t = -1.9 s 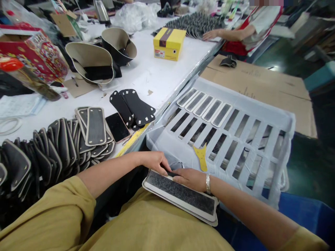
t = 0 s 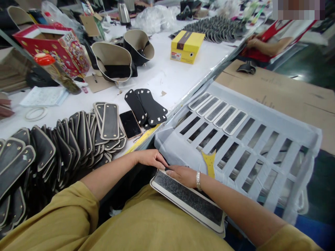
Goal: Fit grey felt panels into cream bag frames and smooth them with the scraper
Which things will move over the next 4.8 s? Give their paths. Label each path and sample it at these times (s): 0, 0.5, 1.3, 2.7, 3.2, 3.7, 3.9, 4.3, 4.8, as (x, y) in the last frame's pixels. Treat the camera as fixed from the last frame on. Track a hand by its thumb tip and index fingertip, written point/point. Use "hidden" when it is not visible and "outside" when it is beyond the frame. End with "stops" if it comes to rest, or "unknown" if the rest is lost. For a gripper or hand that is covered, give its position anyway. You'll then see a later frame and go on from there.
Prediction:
black bag with cream frame and grey felt panel: (187, 196) (187, 197) (188, 196) (188, 200) (192, 202) (189, 201) (192, 200) (194, 205) (188, 203)
left hand: (163, 169)/(168, 168) (162, 167)/(167, 167) (169, 173)/(171, 170) (163, 194)/(175, 171) (164, 194)/(175, 173) (165, 194)/(175, 178) (160, 199)/(175, 171) (176, 213)/(183, 205) (203, 232)/(202, 231)
right hand: (166, 172)/(164, 171) (163, 170)/(166, 172) (175, 172)/(172, 173) (169, 168)/(171, 175) (169, 169)/(171, 175) (175, 172)/(177, 177) (207, 186)/(198, 184) (227, 241)/(224, 230) (225, 248)/(219, 243)

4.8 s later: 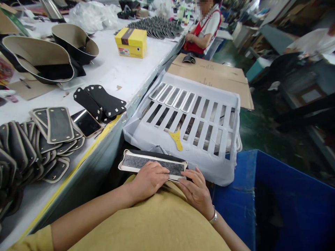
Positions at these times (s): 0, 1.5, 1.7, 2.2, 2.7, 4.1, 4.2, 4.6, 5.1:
left hand: (167, 180)/(168, 181) (168, 180)/(169, 182) (169, 179)/(169, 182) (169, 176)/(170, 175) (166, 177)/(167, 178) (151, 177)/(149, 177) (147, 176)/(144, 172) (142, 172)/(138, 174) (141, 172)/(138, 173)
right hand: (184, 183)/(179, 182) (181, 181)/(179, 182) (181, 180)/(179, 182) (180, 178)/(180, 178) (181, 195)/(174, 188) (163, 188)/(158, 176) (163, 188)/(158, 176) (161, 188)/(155, 176) (153, 187)/(148, 175)

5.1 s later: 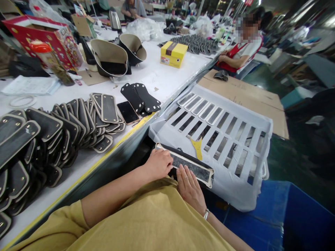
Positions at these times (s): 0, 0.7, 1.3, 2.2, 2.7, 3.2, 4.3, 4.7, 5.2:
left hand: (173, 166)/(169, 166) (162, 161)/(160, 162) (155, 158)/(153, 158) (149, 159)/(150, 145) (162, 164)/(167, 147) (169, 169)/(176, 151) (198, 187)/(199, 160) (205, 183)/(202, 159) (193, 162)/(198, 161)
right hand: (181, 183)/(177, 170) (177, 179)/(172, 167) (169, 172)/(164, 162) (161, 166)/(155, 156) (191, 190)/(188, 176) (186, 177)/(190, 155) (207, 153)/(204, 151) (201, 152)/(203, 151) unknown

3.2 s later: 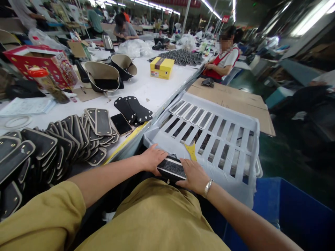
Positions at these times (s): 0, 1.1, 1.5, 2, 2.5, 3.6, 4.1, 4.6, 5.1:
black bag with cream frame and grey felt panel: (174, 168) (177, 170) (177, 170) (176, 166) (176, 169) (174, 170) (175, 164) (175, 159) (176, 164)
yellow plastic scraper: (192, 151) (192, 151) (192, 152) (192, 152) (192, 151) (221, 188) (217, 189) (214, 190) (210, 190)
left hand: (161, 175)/(167, 157) (189, 191)/(189, 163) (195, 186)/(193, 162) (185, 166)/(190, 165) (191, 185)/(194, 165) (199, 195)/(213, 181) unknown
right hand: (178, 182)/(180, 160) (196, 157)/(195, 155) (194, 156)/(196, 155) unknown

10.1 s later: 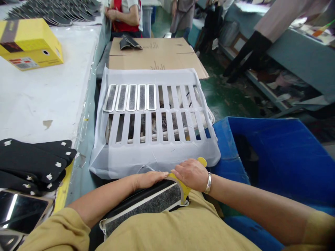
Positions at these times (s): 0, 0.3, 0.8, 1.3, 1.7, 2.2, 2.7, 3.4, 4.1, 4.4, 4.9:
black bag with cream frame and grey felt panel: (145, 207) (145, 208) (144, 208) (146, 208) (149, 206) (151, 210) (147, 218) (149, 212) (150, 213) (155, 210) (154, 225)
yellow plastic scraper: (186, 180) (187, 181) (181, 170) (181, 167) (178, 165) (191, 170) (206, 176) (190, 165) (201, 160) (198, 164) (203, 170)
left hand: (168, 173)/(167, 186) (170, 173)/(171, 181) (167, 174)/(165, 185) (170, 177)/(173, 179) (172, 183)/(175, 181) (179, 180)/(177, 186) (171, 204)/(177, 181) (175, 186)/(177, 181) (178, 185)/(179, 182) (177, 185)/(180, 185) (161, 201)/(164, 186)
right hand: (172, 171)/(179, 173) (173, 171)/(181, 174) (165, 169)/(173, 167) (168, 171)/(175, 165) (167, 175)/(173, 166) (177, 171)/(183, 168) (193, 169)/(200, 171) (181, 169)/(174, 156) (194, 162)/(187, 153) (189, 167)/(181, 157) (187, 170)/(176, 167)

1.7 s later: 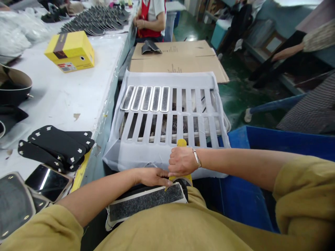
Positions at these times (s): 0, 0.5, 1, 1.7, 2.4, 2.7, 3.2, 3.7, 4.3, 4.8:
black bag with cream frame and grey felt panel: (147, 202) (149, 206) (144, 212) (147, 208) (148, 208) (152, 207) (149, 219) (146, 208) (141, 212) (135, 212)
yellow plastic scraper: (181, 169) (194, 176) (209, 185) (191, 169) (203, 166) (199, 169) (202, 175) (132, 194) (127, 192) (115, 192)
left hand: (172, 185)/(176, 184) (179, 184)/(177, 189) (168, 204)/(178, 183) (175, 188)/(178, 184) (178, 188)/(180, 186) (177, 187)/(180, 189) (158, 199)/(164, 186) (83, 210)/(112, 192) (84, 212)/(115, 194) (81, 211)/(112, 196)
right hand: (169, 176)/(176, 169) (180, 174)/(187, 172) (195, 175)/(203, 178) (182, 172)/(177, 158) (196, 167)/(189, 157) (189, 171)/(183, 160) (185, 173)/(176, 169) (131, 207)/(129, 180) (106, 197)/(121, 190) (93, 201)/(110, 193)

